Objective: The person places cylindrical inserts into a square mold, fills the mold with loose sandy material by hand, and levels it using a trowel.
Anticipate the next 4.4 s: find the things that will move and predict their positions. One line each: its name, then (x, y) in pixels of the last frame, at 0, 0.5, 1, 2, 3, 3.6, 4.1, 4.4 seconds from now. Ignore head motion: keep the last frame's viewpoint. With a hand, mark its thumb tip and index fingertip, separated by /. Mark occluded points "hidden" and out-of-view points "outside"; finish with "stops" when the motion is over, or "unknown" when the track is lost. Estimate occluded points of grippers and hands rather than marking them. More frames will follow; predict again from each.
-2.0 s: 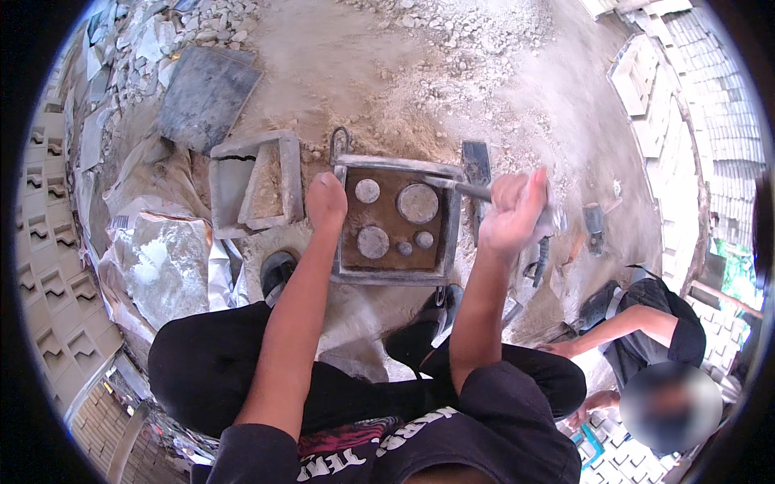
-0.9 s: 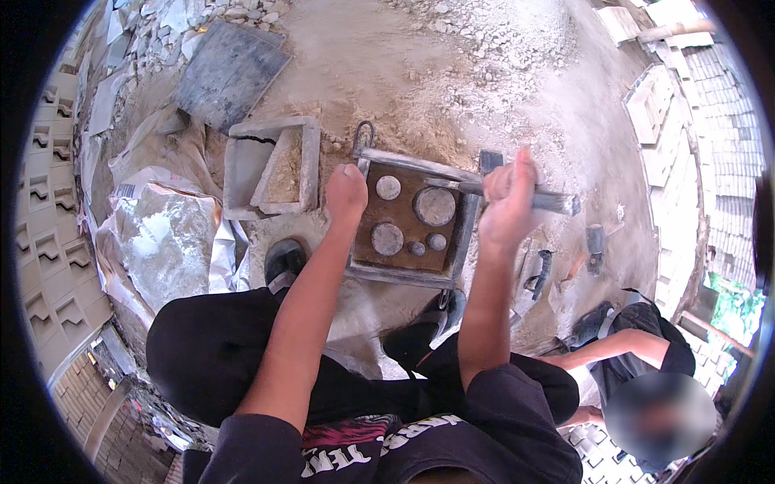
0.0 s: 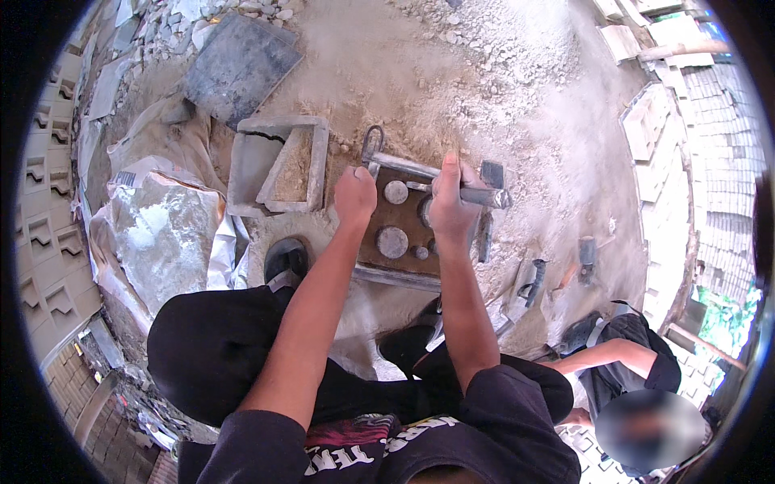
metal hand tamper: (443, 191) (446, 183) (439, 177) (403, 170) (407, 181) (404, 195) (403, 207) (387, 241)
left hand: (360, 169)/(359, 175) (360, 171)/(358, 176) (361, 172)/(360, 177) (353, 173)/(363, 171) (380, 220)/(334, 150) (390, 282)/(335, 176) (429, 216)/(378, 141) (450, 228)/(402, 135)
right hand: (452, 158)/(439, 181) (464, 149)/(449, 182) (462, 132)/(443, 164) (395, 116)/(405, 150) (401, 135)/(403, 152) (421, 131)/(413, 152) (400, 164)/(394, 181) (382, 190)/(385, 225)

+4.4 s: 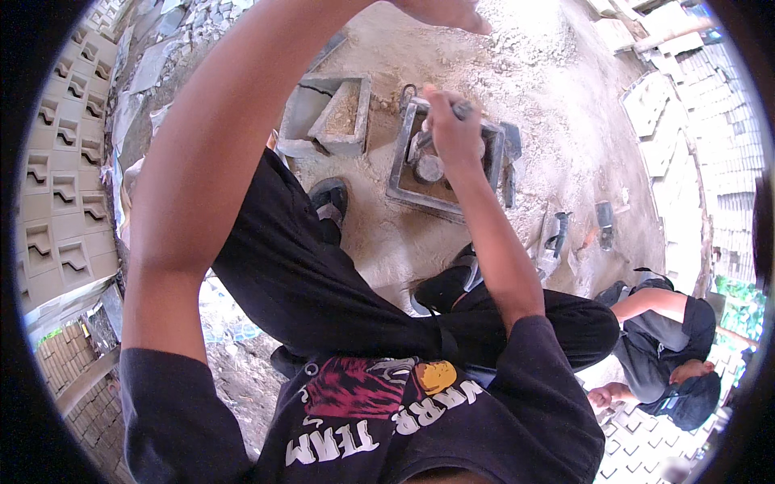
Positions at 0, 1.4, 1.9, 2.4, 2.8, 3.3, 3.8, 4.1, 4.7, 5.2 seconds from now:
metal hand tamper: (434, 134) (441, 164) (435, 159) (445, 127) (448, 110) (450, 94) (444, 124) (448, 125) (459, 119) (455, 122)
left hand: (485, 32)/(452, 16) (477, 19)/outside (484, 14)/outside (485, 11)/outside (446, 12)/outside (449, 10)/outside (462, 10)/outside (457, 7)/outside (460, 4)/outside (458, 6)/outside
right hand: (430, 90)/(432, 121) (449, 117)/(447, 158) (434, 116)/(437, 148) (448, 82)/(449, 108) (468, 52)/(466, 77) (469, 36)/(469, 59) (467, 67)/(461, 86) (470, 67)/(469, 95) (480, 66)/(473, 92) (481, 65)/(480, 93)

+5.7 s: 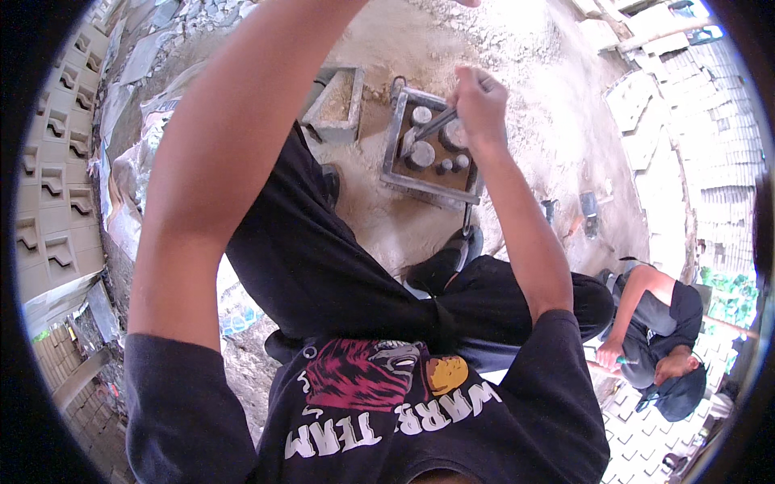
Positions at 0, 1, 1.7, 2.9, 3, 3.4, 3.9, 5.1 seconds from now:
metal hand tamper: (441, 120) (434, 147) (456, 153) (478, 167) (484, 165) (476, 169) (495, 170) (480, 130)
left hand: (470, 4)/outside (464, 4)/outside (454, 11)/outside (483, 19)/(459, 2) (476, 20)/(451, 3) (471, 14)/outside (465, 14)/(444, 4) (471, 20)/(451, 4)
right hand: (460, 70)/(462, 97) (437, 103)/(441, 133) (450, 118)/(466, 148) (479, 135)/(478, 158) (502, 126)/(498, 155) (480, 133)/(475, 154) (513, 141)/(524, 163) (495, 87)/(493, 111)

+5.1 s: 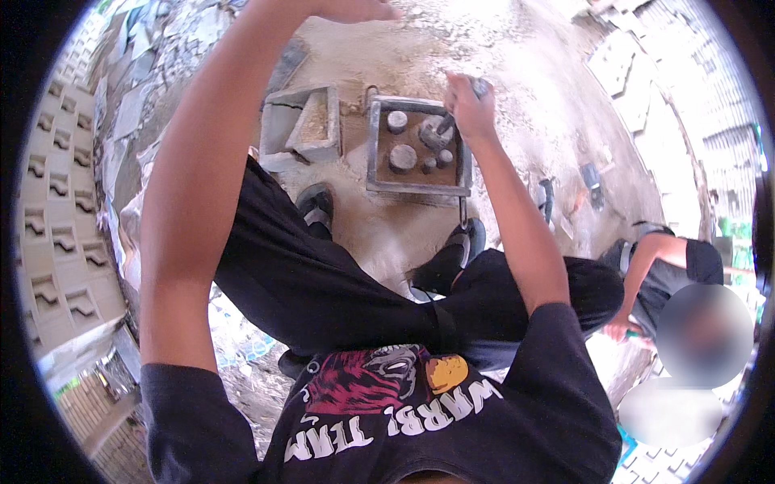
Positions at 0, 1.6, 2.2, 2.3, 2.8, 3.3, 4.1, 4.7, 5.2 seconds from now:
metal hand tamper: (448, 121) (417, 107) (400, 113) (401, 104) (400, 108) (404, 116) (411, 108) (436, 126) (443, 133)
left hand: (400, 16)/(382, 6) (391, 17)/(365, 15) (401, 18)/(379, 15) (388, 16)/(365, 14) (393, 12)/(367, 8) (397, 8)/(364, 1) (379, 2)/outside (387, 5)/outside (387, 3)/outside
right hand: (454, 75)/(457, 99) (395, 91)/(405, 102) (388, 97)/(400, 109) (381, 87)/(395, 102) (390, 82)/(398, 99) (398, 96)/(401, 97) (415, 60)/(420, 83) (441, 57)/(446, 97) (459, 69)/(453, 111)

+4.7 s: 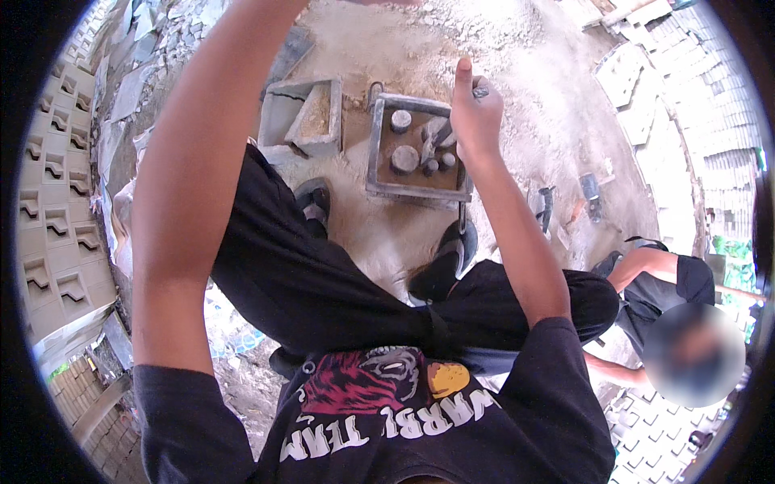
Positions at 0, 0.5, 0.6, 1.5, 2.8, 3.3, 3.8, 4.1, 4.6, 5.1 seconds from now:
metal hand tamper: (446, 131) (452, 138) (441, 142) (467, 120) (483, 122) (477, 121) (460, 127) (439, 102) (421, 82) (436, 72)
left hand: (407, 3)/outside (408, 0)/outside outside (406, 7)/(382, 1) (410, 8)/outside (413, 9)/(389, 2) (417, 7)/outside (403, 6)/outside outside (352, 5)/outside
right hand: (456, 60)/(457, 101) (474, 74)/(464, 116) (467, 73)/(462, 114) (469, 76)/(484, 103) (514, 80)/(516, 105) (489, 77)/(487, 91) (479, 77)/(469, 110) (450, 66)/(450, 74) (427, 34)/(430, 51) (424, 30)/(440, 52)

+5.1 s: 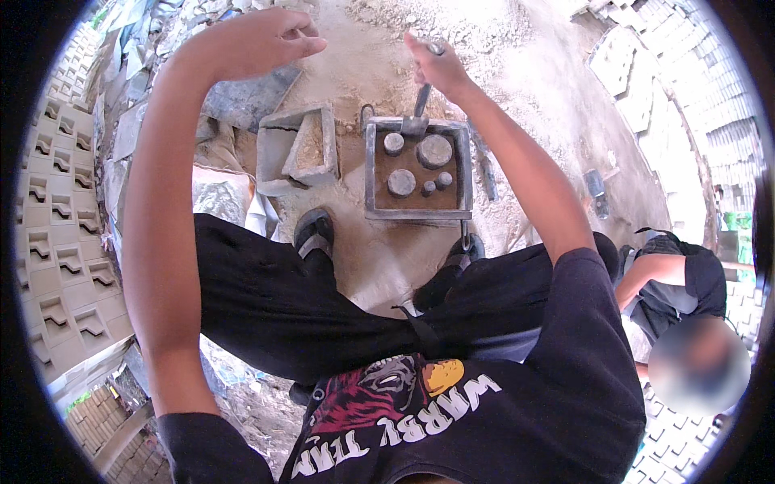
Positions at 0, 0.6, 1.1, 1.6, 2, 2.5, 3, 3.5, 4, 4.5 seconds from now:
metal hand tamper: (423, 94) (409, 110) (434, 105) (430, 136) (427, 125) (406, 115) (405, 121) (392, 148) (402, 135) (401, 133)
left hand: (321, 44)/(308, 35) (346, 33)/(331, 25) (334, 32)/(320, 25) (305, 67)/(290, 53) (340, 115)/(323, 113) (405, 110)/(380, 78) (427, 88)/(418, 115) (416, 128)/(398, 150) (440, 146)/(407, 146) (439, 142)/(405, 149)
right hand: (406, 52)/(424, 73) (391, 69)/(403, 94) (426, 68)/(439, 84) (421, 103)/(438, 117) (411, 94)/(418, 108) (414, 132)/(422, 116) (537, 134)/(541, 127) (557, 176)/(558, 162) (578, 264)/(587, 242) (576, 292)/(584, 267)

